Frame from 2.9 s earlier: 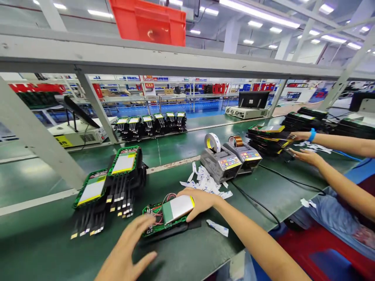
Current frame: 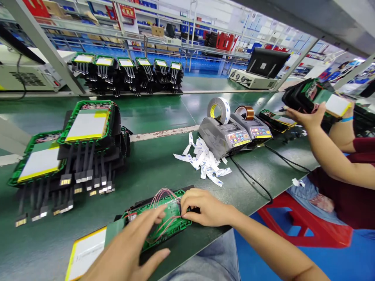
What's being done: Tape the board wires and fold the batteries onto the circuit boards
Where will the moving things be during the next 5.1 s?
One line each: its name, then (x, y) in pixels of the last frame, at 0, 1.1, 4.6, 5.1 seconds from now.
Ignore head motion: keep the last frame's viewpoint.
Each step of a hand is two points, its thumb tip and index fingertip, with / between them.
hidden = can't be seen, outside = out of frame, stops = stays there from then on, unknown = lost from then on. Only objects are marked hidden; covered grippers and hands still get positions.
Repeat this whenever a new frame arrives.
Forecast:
strip of double-sided tape: hidden hidden (179, 225) (170, 226)
left hand: (162, 242)/(161, 212) (142, 243)/(162, 240) (155, 245)/(159, 239) (157, 244)/(160, 240)
right hand: (182, 217)/(184, 220) (189, 229)/(190, 224) (176, 235)/(181, 227) (164, 228)/(165, 216)

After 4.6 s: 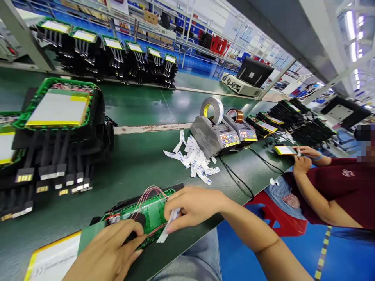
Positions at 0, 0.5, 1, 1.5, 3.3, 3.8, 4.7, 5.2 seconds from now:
strip of double-sided tape: (169, 226) (158, 226) (155, 222) (155, 216) (156, 213) (156, 213) (155, 218) (155, 217)
right hand: (166, 236)/(171, 227) (151, 229)/(153, 216) (141, 238)/(154, 208) (148, 218)/(149, 203) (173, 202)/(177, 189) (173, 215)/(173, 197) (154, 230)/(150, 202) (158, 203)/(152, 208)

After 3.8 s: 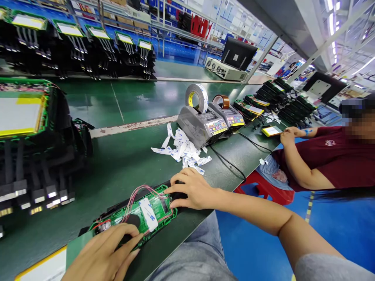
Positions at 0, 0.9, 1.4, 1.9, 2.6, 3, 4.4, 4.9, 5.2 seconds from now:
green circuit board housing with wires: (136, 221) (131, 226) (133, 225) (134, 226) (132, 226) (133, 227) (140, 222) (135, 229) (135, 229)
strip of double-sided tape: (149, 214) (148, 218) (148, 217) (149, 221) (147, 222) (149, 221) stops
right hand: (166, 212)/(164, 194) (147, 231)/(140, 204) (148, 203)/(144, 210) (135, 211)/(139, 214) (140, 211)/(147, 208) (137, 208)/(145, 208) (159, 209)/(157, 185) (160, 201)/(154, 191) (163, 195)/(155, 192)

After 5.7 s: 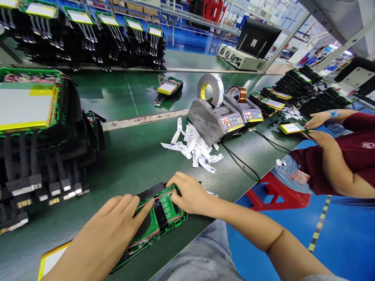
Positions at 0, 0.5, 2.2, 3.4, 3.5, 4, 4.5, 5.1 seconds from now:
green circuit board housing with wires: (148, 222) (147, 223) (133, 244) (144, 229) (144, 229) (144, 225) (148, 223) (145, 225)
silver battery pack with yellow edges: (57, 259) (57, 259) (132, 238) (165, 211) (165, 211) (163, 210) (160, 215) (160, 218)
left hand: (124, 222)/(151, 203) (119, 221)/(148, 205) outside/(74, 213) (128, 244)/(131, 211) (129, 247)/(131, 212) (128, 240)/(128, 215) (129, 237)/(126, 224) (125, 241)/(123, 223)
right hand: (174, 191)/(167, 188) (161, 225)/(157, 201) outside/(100, 211) (160, 254)/(172, 189) (160, 250)/(172, 190) (160, 249)/(174, 190) (163, 250)/(159, 195) (163, 242)/(154, 213)

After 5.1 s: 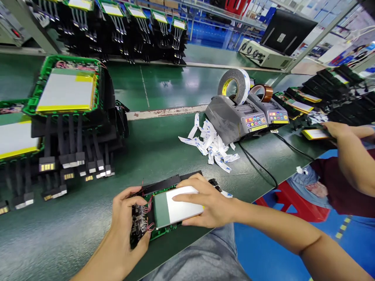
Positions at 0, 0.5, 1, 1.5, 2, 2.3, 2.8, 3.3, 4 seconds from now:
silver battery pack with yellow edges: (178, 206) (172, 208) (173, 208) (174, 208) (173, 207) (173, 207) (172, 210) (168, 211) (173, 208)
left hand: (145, 222)/(144, 205) (146, 224)/(144, 205) (144, 213)/(144, 195) (143, 205)/(147, 190) (145, 201)/(147, 186) (149, 220)/(147, 189) (149, 217)/(152, 192) (157, 221)/(143, 188) (126, 217)/(102, 192)
right hand: (181, 229)/(174, 200) (175, 230)/(165, 204) (175, 230)/(166, 205) (176, 229)/(167, 205) (175, 229)/(167, 205) (174, 229)/(166, 205) (175, 231)/(166, 203) (170, 228)/(162, 204) (145, 188)/(137, 191)

